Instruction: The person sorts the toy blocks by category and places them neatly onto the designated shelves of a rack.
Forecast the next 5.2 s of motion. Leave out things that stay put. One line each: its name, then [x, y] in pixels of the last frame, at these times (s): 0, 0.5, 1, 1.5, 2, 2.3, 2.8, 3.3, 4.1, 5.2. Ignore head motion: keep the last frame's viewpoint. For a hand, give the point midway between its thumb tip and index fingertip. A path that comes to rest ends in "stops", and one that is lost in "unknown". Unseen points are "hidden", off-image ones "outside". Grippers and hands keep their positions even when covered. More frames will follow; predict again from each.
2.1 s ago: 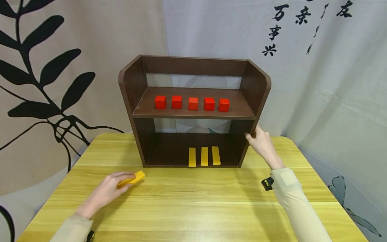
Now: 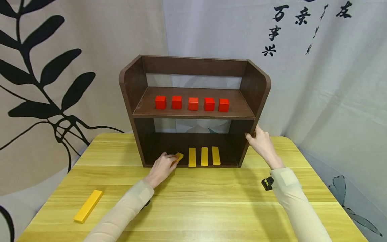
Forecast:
yellow rectangular block: [88, 206] [88, 206] [88, 206] [88, 206] [88, 206] [88, 206] [88, 206] [88, 206] [89, 206] [99, 196]
left hand: [175, 161] [179, 162] [177, 164] [181, 162] [179, 163] [170, 164] [143, 170] [118, 183] [92, 198] [99, 195]

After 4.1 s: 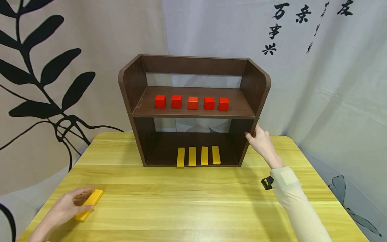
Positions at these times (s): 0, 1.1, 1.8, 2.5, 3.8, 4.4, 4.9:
yellow rectangular block: [89, 205] [99, 195] [112, 189] [134, 175] [163, 158] [166, 158] [166, 160]
left hand: [93, 197] [99, 194] [112, 189] [134, 176] [164, 158] [166, 159] [167, 161]

